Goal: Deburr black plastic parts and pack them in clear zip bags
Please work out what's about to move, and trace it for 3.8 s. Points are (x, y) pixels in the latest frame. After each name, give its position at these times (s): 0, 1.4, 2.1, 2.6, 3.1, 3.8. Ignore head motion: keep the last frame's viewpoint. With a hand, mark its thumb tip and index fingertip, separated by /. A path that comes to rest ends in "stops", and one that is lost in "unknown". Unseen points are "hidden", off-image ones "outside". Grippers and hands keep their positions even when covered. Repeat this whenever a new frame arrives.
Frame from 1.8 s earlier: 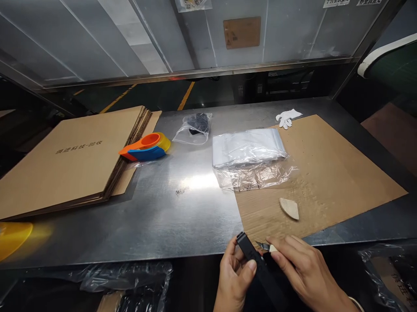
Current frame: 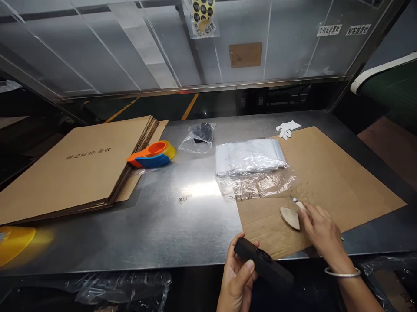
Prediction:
black plastic housing: (263, 263) (267, 219) (267, 219) (269, 225) (275, 251) (270, 238)
utility knife: (314, 217) (323, 209) stops
clear zip bag: hidden (253, 173) (257, 183) (246, 197) (257, 212) (264, 229)
left hand: (250, 257)/(241, 234) (256, 189)/(258, 180) (256, 183)/(259, 191) (241, 205)/(247, 198) (249, 220)/(253, 222) (259, 241)/(266, 233)
right hand: (302, 210)/(300, 203) (260, 175)/(259, 168) (265, 180)/(270, 185) (271, 214)/(271, 213) (292, 256)/(291, 267) (285, 244)/(280, 241)

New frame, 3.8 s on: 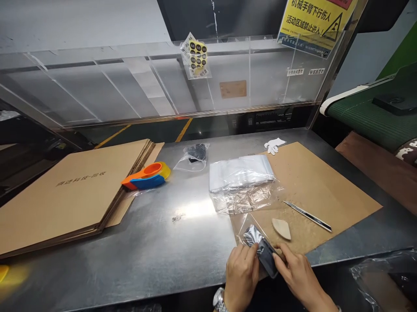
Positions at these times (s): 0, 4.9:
black plastic housing: (394, 105) (249, 265)
left hand: (251, 254)/(258, 245) (257, 269)/(256, 245)
right hand: (276, 254)/(272, 253) (277, 232)/(273, 219)

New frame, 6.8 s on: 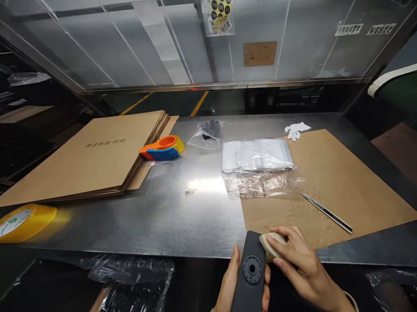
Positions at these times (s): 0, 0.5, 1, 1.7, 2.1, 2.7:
black plastic housing: (251, 272) (256, 281) (245, 260) (234, 254) (249, 253) (259, 261)
beige wedge-shaped buffing pad: (272, 244) (268, 240) (248, 305) (271, 258) (294, 216) (295, 218)
left hand: (238, 244)/(271, 282) (242, 248)/(274, 281) (235, 240)/(255, 249) (227, 232)/(241, 240) (257, 247)/(249, 232) (248, 238)/(268, 243)
right hand: (280, 260)/(265, 240) (273, 253)/(259, 234) (247, 310)/(237, 296) (274, 267)/(266, 256) (289, 220)/(289, 207) (310, 209)/(308, 201)

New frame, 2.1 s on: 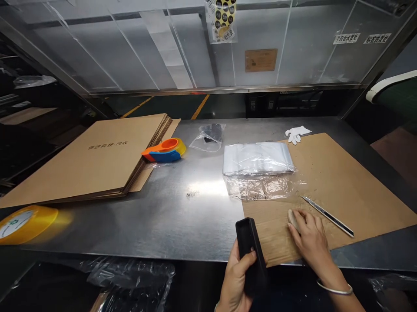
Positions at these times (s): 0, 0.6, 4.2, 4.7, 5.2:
black plastic housing: (251, 256) (262, 264) (215, 262) (215, 264) (217, 255)
utility knife: (328, 216) (327, 216) hidden hidden (266, 277)
left hand: (259, 250)/(252, 234) (250, 241)/(270, 246) (192, 270)/(190, 242) (192, 272)/(186, 247) (194, 257)/(215, 235)
right hand: (291, 223)/(291, 209) (312, 212)/(310, 204) unknown

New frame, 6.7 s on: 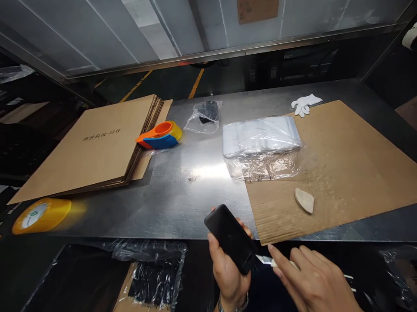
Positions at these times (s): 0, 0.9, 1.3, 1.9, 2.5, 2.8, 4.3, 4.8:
black plastic housing: (231, 238) (238, 236) (240, 236) (236, 235) (263, 243) (268, 249) hidden (268, 258)
utility knife: (280, 265) (288, 263) (287, 264) (282, 290) (277, 260) (279, 260) (291, 235) (296, 231)
left hand: (212, 231)/(219, 210) (221, 219)/(245, 219) (225, 218)/(248, 221) (220, 223)/(246, 221) (253, 223)/(270, 233) (259, 226)/(274, 234) unknown
right hand: (282, 266)/(271, 246) (285, 262)/(290, 271) (282, 261)/(287, 271) (271, 269)/(273, 297) (263, 271)/(276, 270) (266, 268)/(282, 271) (278, 240)/(279, 233) (277, 227)/(279, 228)

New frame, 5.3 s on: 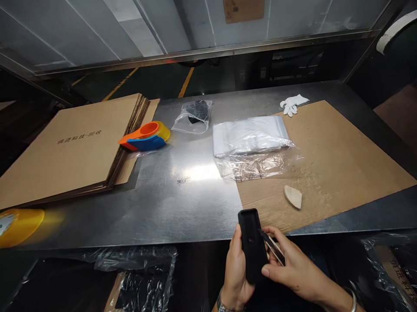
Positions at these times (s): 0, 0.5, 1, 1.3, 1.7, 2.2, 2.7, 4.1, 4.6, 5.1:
black plastic housing: (253, 245) (253, 247) (257, 240) (263, 222) (272, 216) (274, 215) (270, 209) (269, 191) stops
utility knife: (276, 250) (291, 229) (322, 184) (325, 177) (344, 173) stops
clear zip bag: hidden hidden hidden hidden hidden hidden hidden (257, 147) (262, 144) (262, 157)
left hand: (242, 224)/(260, 232) (244, 223)/(266, 235) (247, 218)/(269, 227) (255, 207)/(267, 210) (261, 208)/(273, 213) (266, 219)/(274, 210) (266, 200)/(259, 191) (270, 145)/(273, 148) unknown
right hand: (265, 275)/(259, 236) (275, 227)/(268, 217) (312, 180)/(311, 175) (320, 174)/(318, 166) (292, 191)/(284, 185) (281, 202)/(272, 200) (272, 170)/(269, 176) (265, 147)/(267, 146) (271, 143)/(272, 149) (272, 158)/(273, 161)

